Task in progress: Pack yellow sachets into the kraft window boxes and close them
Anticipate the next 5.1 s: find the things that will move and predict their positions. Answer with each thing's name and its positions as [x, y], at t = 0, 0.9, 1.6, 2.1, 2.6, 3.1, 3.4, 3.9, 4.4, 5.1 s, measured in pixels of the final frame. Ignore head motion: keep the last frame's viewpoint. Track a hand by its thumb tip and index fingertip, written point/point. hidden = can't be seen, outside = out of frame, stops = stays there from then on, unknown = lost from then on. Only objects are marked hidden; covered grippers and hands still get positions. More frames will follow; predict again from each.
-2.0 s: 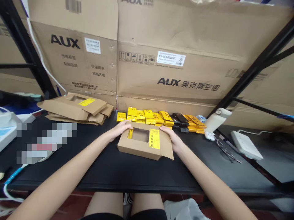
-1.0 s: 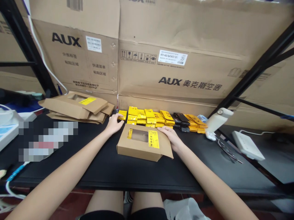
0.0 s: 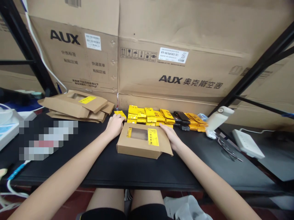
yellow sachet: [120, 115] [126, 102] [142, 110] [145, 114] [146, 121] [147, 122] [149, 123] [150, 125] [156, 125] [160, 126]
left hand: [122, 122]/[126, 123] [126, 114]/[127, 114] [131, 119]/[133, 120] [138, 123]/[134, 123] [139, 128]/[137, 128] [139, 125]/[139, 127] [139, 126]/[139, 127] [137, 127]/[138, 127] [137, 127]/[130, 120] [136, 136]/[137, 128]
right hand: [158, 124]/[157, 127] [165, 121]/[166, 126] [167, 122]/[167, 125] [167, 121]/[167, 125] [165, 119]/[159, 125] [164, 120]/[158, 125] [164, 120]/[158, 125] [163, 123]/[159, 120] [168, 120]/[164, 123] [165, 122]/[167, 120]

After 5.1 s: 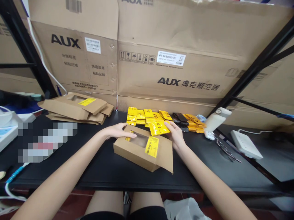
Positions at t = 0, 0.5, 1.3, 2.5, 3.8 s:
kraft window box with yellow label: [142, 148] [143, 143] [143, 141] [137, 131] [138, 127]
yellow sachet: [159, 128] [158, 125] [159, 126] [164, 122] hidden
left hand: [135, 137]/[136, 130] [137, 133]/[135, 125] [137, 130]/[134, 121] [130, 120]/[126, 115] [130, 118]/[128, 113]
right hand: [164, 123]/[166, 121] [164, 123]/[163, 124] [165, 122]/[163, 123] [171, 119]/[169, 119] [158, 133]/[154, 129]

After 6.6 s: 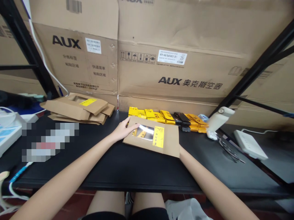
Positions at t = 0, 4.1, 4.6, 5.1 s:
kraft window box with yellow label: [149, 136] [156, 141] stops

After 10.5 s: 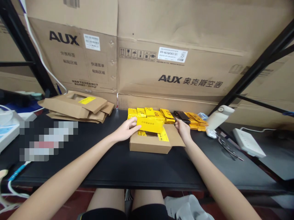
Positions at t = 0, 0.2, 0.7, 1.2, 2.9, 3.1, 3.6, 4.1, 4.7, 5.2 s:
kraft window box with yellow label: [152, 139] [152, 139] [152, 139] [152, 139] [146, 133] [143, 133] [146, 135] [145, 123] [143, 123] [146, 121]
yellow sachet: [150, 125] [150, 125] [151, 126] [150, 127] [179, 138] [170, 137] [169, 136] [173, 122] [179, 136] [190, 137]
left hand: [142, 126]/[143, 125] [143, 126]/[143, 125] [143, 127]/[142, 125] [143, 128]/[144, 127] [134, 122]/[134, 121] [134, 122]/[134, 120] [141, 126]/[138, 118] [135, 117]/[131, 106] [135, 117]/[129, 106] [133, 115]/[126, 105]
right hand: [176, 117]/[178, 124] [180, 115]/[179, 122] [166, 127]/[162, 123] [162, 128]/[162, 124] [171, 125]/[168, 125] [166, 124]/[162, 124] [167, 122]/[162, 121] [178, 119]/[173, 117] [168, 123]/[164, 123] [181, 114]/[172, 119]

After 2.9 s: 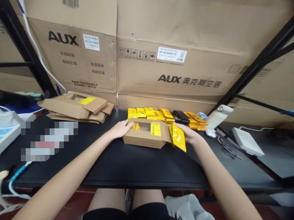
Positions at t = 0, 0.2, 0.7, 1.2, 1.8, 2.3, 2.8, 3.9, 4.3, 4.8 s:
kraft window box with yellow label: [146, 133] [143, 134] [146, 135] [145, 124] [143, 123] [146, 121] [144, 119] [148, 123] [150, 126] [147, 122]
yellow sachet: [179, 137] [169, 137] [169, 136] [173, 122] [178, 136] [189, 137] [176, 127] [175, 124] hidden hidden
left hand: [134, 122]/[134, 122] [134, 122]/[134, 120] [141, 126]/[138, 118] [135, 117]/[131, 107] [135, 118]/[129, 106] [133, 116]/[126, 105] [133, 116]/[124, 100] [132, 114]/[128, 104] [132, 113]/[130, 105] [129, 111]/[127, 106]
right hand: [171, 125]/[168, 125] [166, 125]/[162, 124] [166, 122]/[162, 121] [177, 119]/[172, 117] [168, 123]/[163, 123] [181, 114]/[171, 119] [179, 117]/[176, 119] [171, 130]/[166, 119] [172, 131]/[168, 125] [169, 129]/[166, 125]

